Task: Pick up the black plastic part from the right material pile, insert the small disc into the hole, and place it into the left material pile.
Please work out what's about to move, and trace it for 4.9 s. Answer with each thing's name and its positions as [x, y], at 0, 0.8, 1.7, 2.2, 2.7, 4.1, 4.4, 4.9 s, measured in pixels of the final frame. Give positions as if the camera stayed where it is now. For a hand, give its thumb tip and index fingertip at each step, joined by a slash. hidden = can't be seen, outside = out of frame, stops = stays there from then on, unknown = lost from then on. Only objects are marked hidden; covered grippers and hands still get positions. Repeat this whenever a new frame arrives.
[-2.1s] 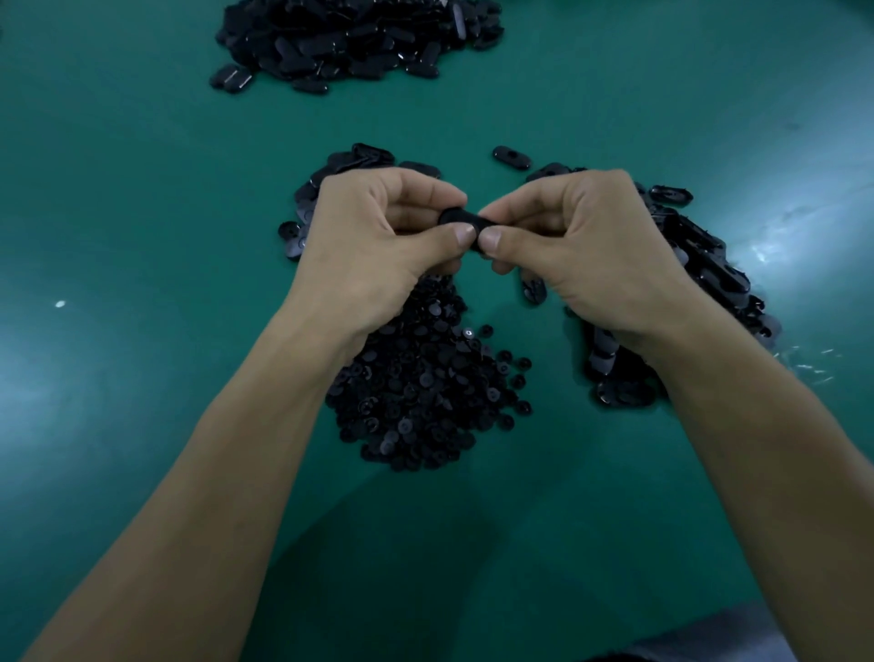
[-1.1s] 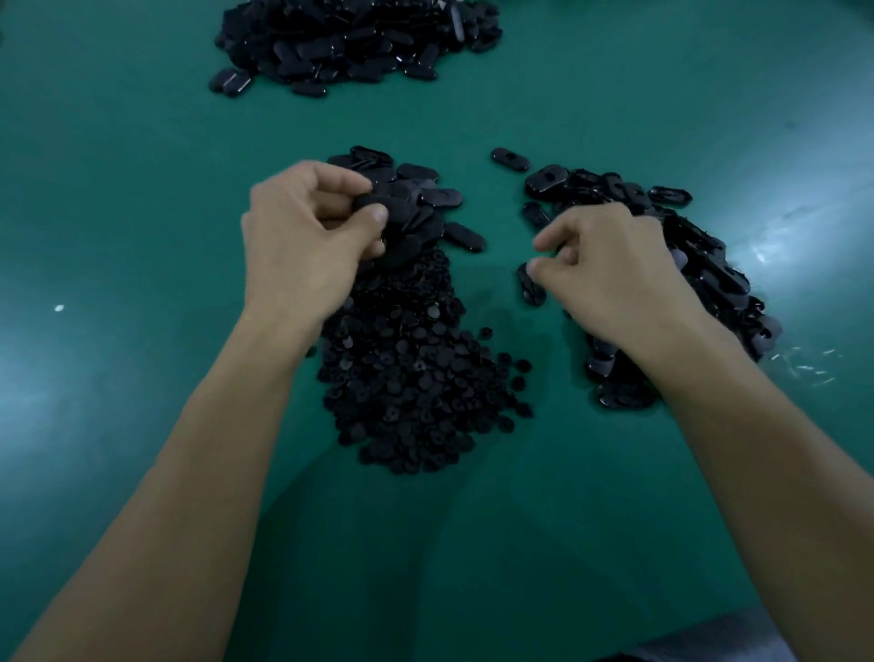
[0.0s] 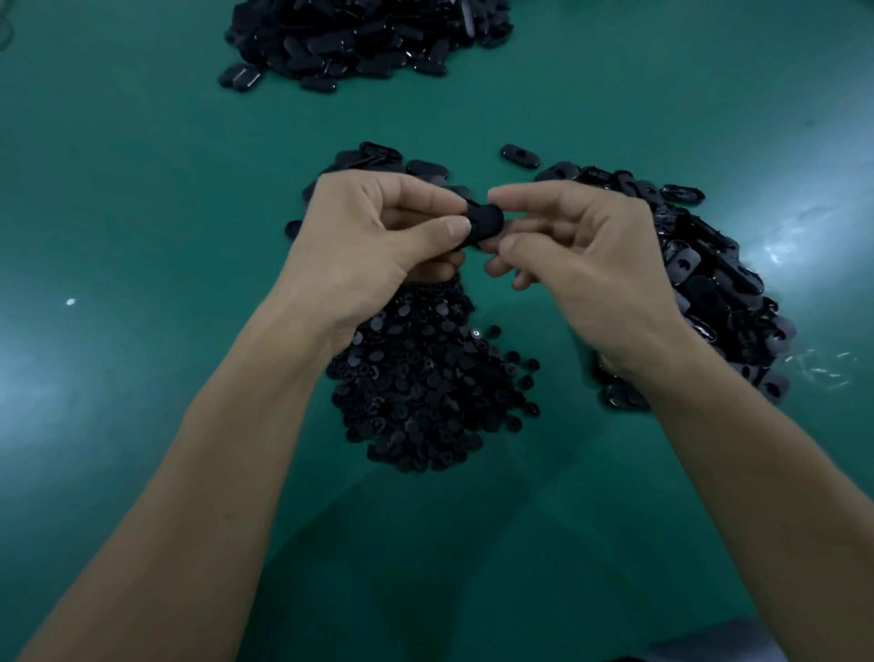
black oblong plastic part: [478, 222] [445, 202] [471, 225] [470, 226] [475, 226] [480, 218] [477, 211] [472, 220]
small black disc: [493, 332] [490, 329] [505, 224] [501, 238] [506, 233] hidden hidden hidden
left hand: [463, 232]/[464, 219] [426, 204]/[435, 183] [453, 228]/[464, 209] [453, 228]/[461, 210] [460, 229]/[467, 209] [478, 225]/[482, 202] [467, 229]/[481, 194] [477, 228]/[487, 201]
right hand: [500, 239]/[490, 200] [483, 334]/[492, 323] [502, 230]/[503, 210] [507, 244]/[495, 232] [504, 243]/[508, 230] [507, 212]/[532, 220] [504, 214]/[542, 230] [509, 225]/[529, 238]

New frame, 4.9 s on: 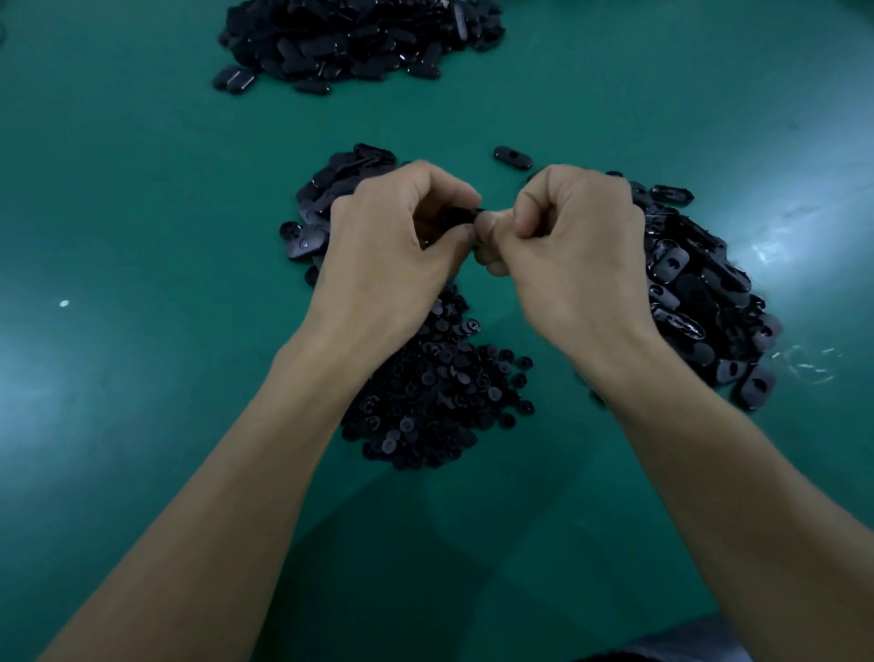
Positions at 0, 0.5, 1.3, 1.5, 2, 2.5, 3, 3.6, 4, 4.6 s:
black oblong plastic part: [464, 220] [465, 219] [457, 238] [455, 237] [387, 198] [398, 220] hidden hidden hidden hidden
black oblong plastic part: hidden hidden hidden hidden hidden [585, 243] [576, 248] [498, 246] [488, 230] [461, 254]
left hand: [470, 228]/[478, 201] [464, 230]/[469, 205] [460, 252]/[457, 224] [462, 250]/[456, 222] [370, 211]/[373, 178] [375, 215]/[343, 157] [414, 205]/[416, 187] [464, 233]/[470, 216] [460, 227]/[467, 210] [479, 212]/[478, 217]
right hand: [501, 225]/[520, 237] [482, 227]/[472, 198] [468, 238]/[473, 243] [468, 238]/[471, 239] [575, 240]/[566, 214] [562, 248]/[577, 226] [560, 248]/[571, 225] [509, 250]/[511, 216] [502, 230]/[505, 220] [486, 233]/[474, 191]

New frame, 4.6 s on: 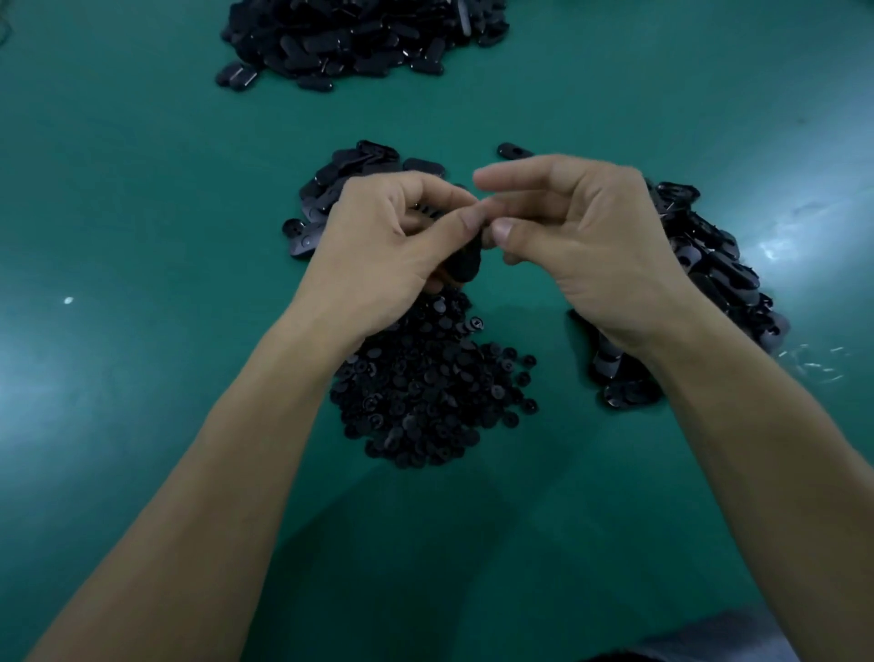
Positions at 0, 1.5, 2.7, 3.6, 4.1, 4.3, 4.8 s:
black oblong plastic part: [464, 251] [459, 214] [475, 223] [470, 214] [469, 209] [476, 211] [479, 208]
small black disc: [477, 324] [479, 214] hidden hidden hidden hidden hidden
left hand: [482, 209]/[481, 213] [437, 204]/[446, 196] [456, 212]/[474, 204] [470, 224]/[481, 193] [465, 217]/[464, 187] [460, 214]/[468, 191] [458, 209]/[471, 190]
right hand: [490, 230]/[478, 187] [485, 219]/[479, 208] [486, 224]/[516, 203] [494, 222]/[533, 208] [478, 221]/[521, 211] [489, 215]/[524, 209] [498, 212]/[534, 197]

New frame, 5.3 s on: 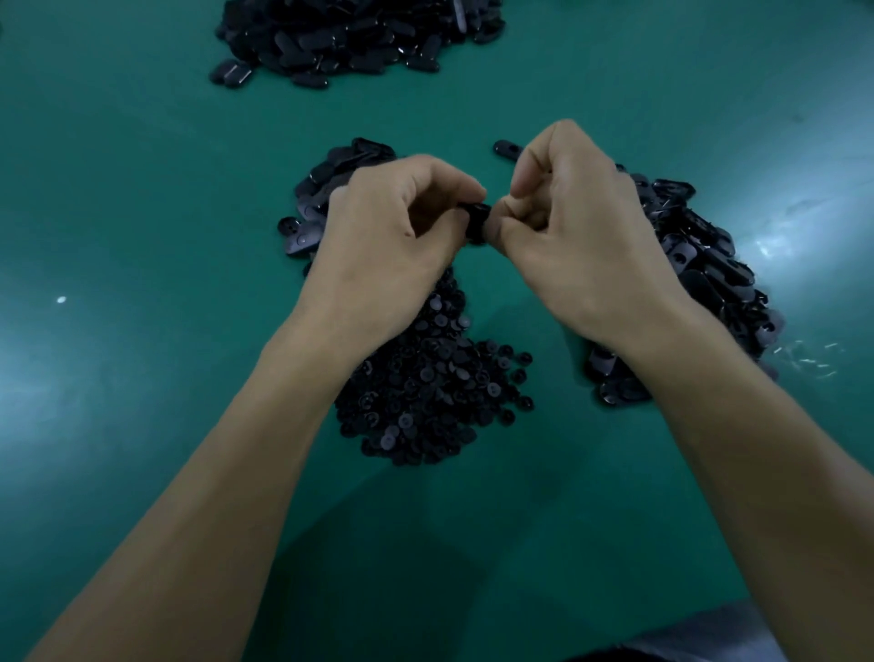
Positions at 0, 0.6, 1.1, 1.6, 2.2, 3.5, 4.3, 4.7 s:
black oblong plastic part: [474, 220] [460, 220] [468, 219] [466, 220] [461, 233] hidden hidden hidden
black oblong plastic part: hidden hidden hidden hidden hidden [524, 200] [470, 218] [458, 210]
left hand: [457, 213]/[485, 197] [464, 232]/[473, 207] [480, 235]/[470, 189] [472, 237]/[465, 202] [465, 244]/[462, 219] [420, 209]/[425, 197] [451, 212]/[457, 197] [436, 207]/[449, 193]
right hand: [490, 220]/[516, 196] [483, 218]/[507, 205] [483, 225]/[477, 210] [482, 227]/[484, 217] [480, 237]/[475, 228] [546, 197]/[536, 218] [490, 215]/[490, 235] [453, 320]/[465, 314]

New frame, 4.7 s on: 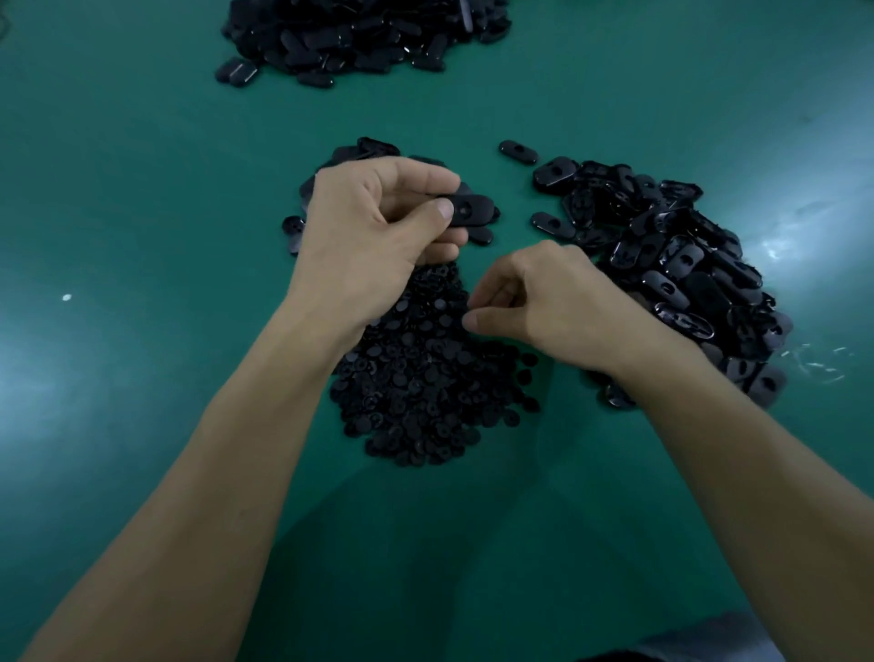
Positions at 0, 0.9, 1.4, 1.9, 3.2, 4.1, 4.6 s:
left hand: [442, 207]/[455, 193] [442, 224]/[451, 199] [453, 226]/[462, 200] [459, 222]/[466, 195] [444, 185]/[452, 170] [469, 212]/[457, 189] [472, 215]/[461, 189]
right hand: [457, 320]/[470, 315] [502, 215]/[488, 201] [484, 211]/[483, 206] [484, 203]/[481, 211] [470, 203]/[462, 177] [480, 214]/[487, 213] [482, 217]/[492, 214]

